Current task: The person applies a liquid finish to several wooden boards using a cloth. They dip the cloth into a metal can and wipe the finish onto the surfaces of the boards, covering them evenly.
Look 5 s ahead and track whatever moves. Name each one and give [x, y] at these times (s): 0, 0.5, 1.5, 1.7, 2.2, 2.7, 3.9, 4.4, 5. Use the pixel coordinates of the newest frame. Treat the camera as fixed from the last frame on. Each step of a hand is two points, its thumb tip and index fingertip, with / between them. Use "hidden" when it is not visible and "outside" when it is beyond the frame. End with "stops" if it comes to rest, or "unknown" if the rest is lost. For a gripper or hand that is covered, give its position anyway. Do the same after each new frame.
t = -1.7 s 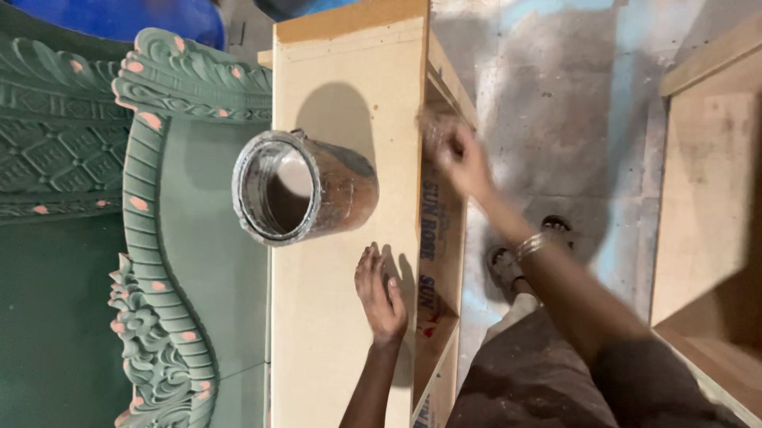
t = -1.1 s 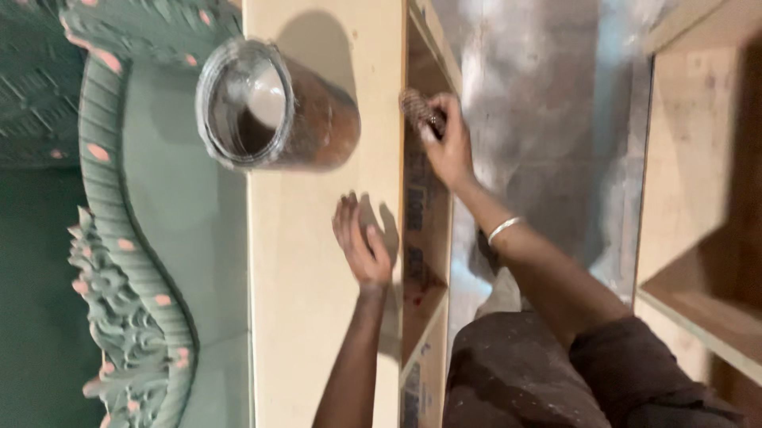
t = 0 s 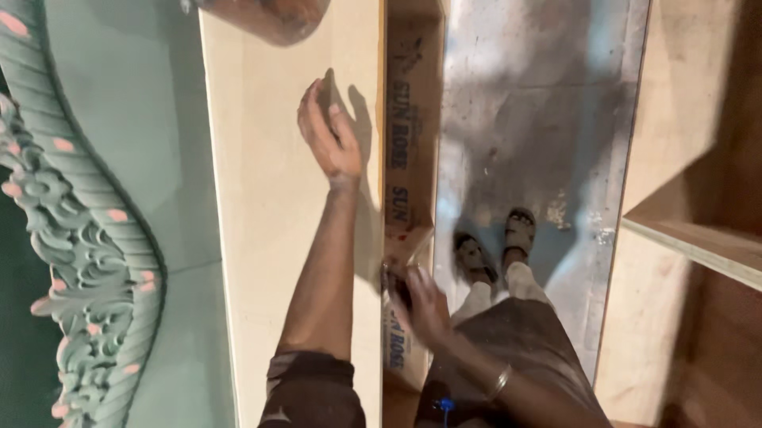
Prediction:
brown striped wadded cloth: [396, 283] [396, 256] [377, 359] [376, 304] outside outside outside [363, 84] [405, 297]
left hand: [333, 108]/[318, 86] [332, 211]/[314, 184] [316, 214]/[308, 186] [310, 213]/[287, 187] [315, 177]/[289, 153] [293, 57]/[255, 55] [295, 82]/[262, 68] [309, 300]/[300, 280] [338, 366]/[313, 348]
right hand: [391, 289]/[397, 269] [403, 272]/[403, 239] [394, 390]/[367, 371] [386, 316]/[360, 315] outside outside outside [389, 86]/[359, 81] [407, 303]/[401, 284]

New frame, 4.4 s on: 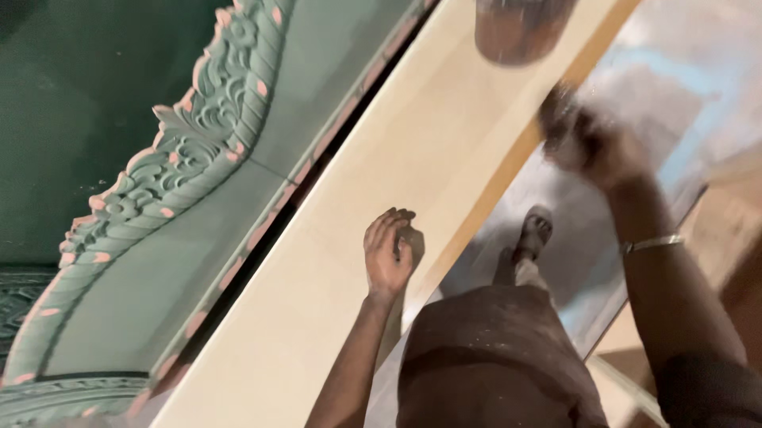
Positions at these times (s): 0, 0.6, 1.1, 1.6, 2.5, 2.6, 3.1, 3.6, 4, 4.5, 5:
brown striped wadded cloth: [561, 119] [444, 296] [384, 382] [351, 427] outside outside outside outside outside outside outside
left hand: [400, 242]/[404, 224] [377, 312]/[366, 285] [376, 307]/[370, 282] [374, 305]/[370, 281] outside outside outside outside outside outside outside
right hand: [581, 131]/[556, 115] [444, 301]/[447, 284] [377, 393]/[382, 379] [364, 415]/[348, 412] outside outside outside outside outside outside outside

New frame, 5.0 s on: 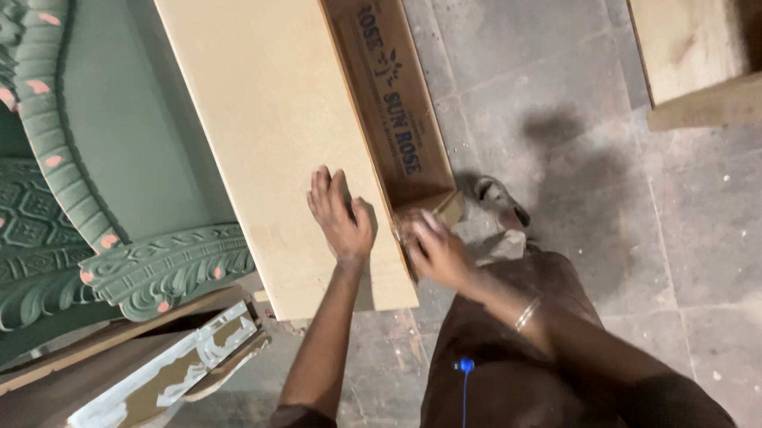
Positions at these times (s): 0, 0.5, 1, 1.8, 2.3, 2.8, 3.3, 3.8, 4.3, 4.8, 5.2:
brown striped wadded cloth: [411, 229] [414, 253] [420, 288] [450, 299] [311, 315] [293, 319] [276, 323] [275, 331] [387, 314] [440, 309] [261, 330]
left hand: [356, 199]/[337, 171] [352, 195]/[334, 168] [367, 201]/[353, 171] [346, 277]/[348, 246] [348, 271]/[352, 242] [347, 270]/[350, 242] [348, 268]/[350, 240] [348, 271]/[351, 244] [349, 271]/[352, 242] [354, 281]/[351, 246] [262, 252]/[261, 227]
right hand: [412, 243]/[408, 224] [420, 263]/[418, 247] [433, 308]/[420, 283] [446, 299]/[463, 304] [301, 315]/[319, 307] [284, 320]/[306, 313] [268, 325]/[283, 318] [276, 329]/[293, 320] [378, 312]/[394, 316] [431, 315]/[447, 313] [255, 344]/[243, 328]

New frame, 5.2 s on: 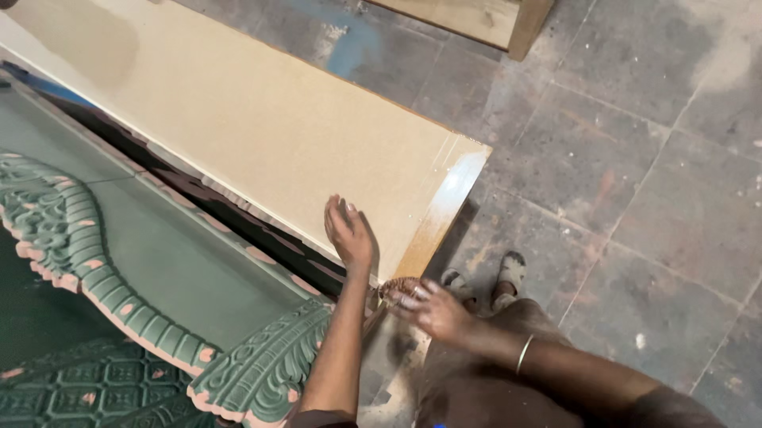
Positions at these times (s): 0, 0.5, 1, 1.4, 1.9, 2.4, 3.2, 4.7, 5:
open metal can of finish: hidden hidden hidden outside outside outside outside [173, 58] [230, 78]
brown striped wadded cloth: [399, 292] [508, 124] [553, 72] outside outside outside outside outside [129, 28]
left hand: [350, 205]/[335, 194] [393, 201]/[384, 187] [425, 90]/[405, 79] [385, 39]/[376, 35] outside outside outside outside outside/[184, 10]
right hand: [405, 315]/[382, 303] [508, 123]/[493, 98] [555, 45]/[531, 60] outside outside outside outside outside/[66, 4] [123, 24]/[126, 45]

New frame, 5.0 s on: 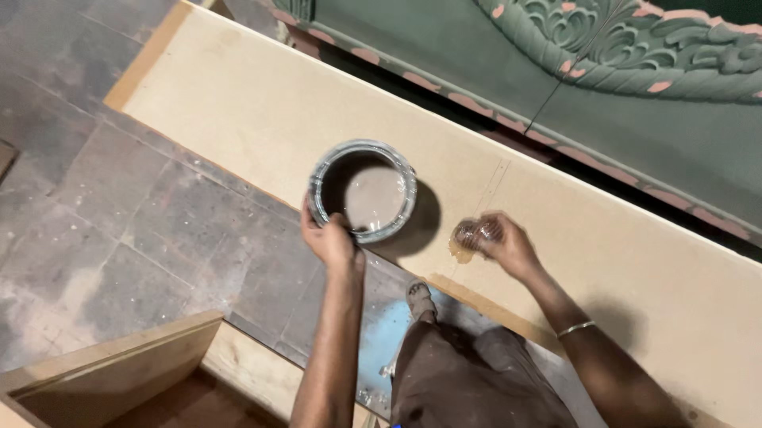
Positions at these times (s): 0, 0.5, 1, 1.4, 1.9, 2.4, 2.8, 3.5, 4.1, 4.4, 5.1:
open metal can of finish: [363, 194] [305, 168] [304, 176] stops
brown striped wadded cloth: [473, 235] [462, 251] [458, 245] [505, 157] [526, 159] [447, 290] [549, 329] outside [688, 421] outside outside
left hand: [342, 217]/[311, 186] [289, 181]/[260, 162] [401, 248]/[393, 234] [443, 166]/[440, 147] [444, 168]/[438, 145] [434, 169]/[430, 141] [435, 165]/[432, 141] [634, 323]/[634, 297] [711, 358]/[724, 339] outside outside
right hand: [476, 237]/[479, 216] [477, 262]/[450, 241] [477, 253]/[456, 227] [518, 178]/[502, 150] [525, 181]/[516, 157] [453, 323]/[439, 299] [551, 353]/[541, 321] outside outside/[687, 412] outside outside

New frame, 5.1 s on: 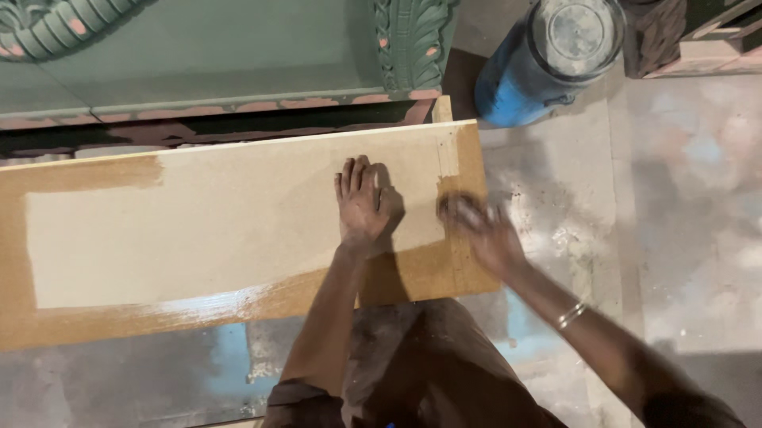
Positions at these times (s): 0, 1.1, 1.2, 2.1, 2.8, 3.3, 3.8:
brown striped wadded cloth: [458, 212] [452, 132] [452, 128] [95, 168] [267, 151] outside outside
left hand: [383, 192]/[374, 168] [388, 191]/[375, 167] [381, 190]/[368, 165] [95, 233]/[70, 213] [104, 253]/[84, 228] outside outside
right hand: [475, 232]/[441, 214] [469, 162]/[442, 137] [451, 150]/[436, 124] [109, 182]/[79, 162] [271, 177]/[252, 143] outside outside

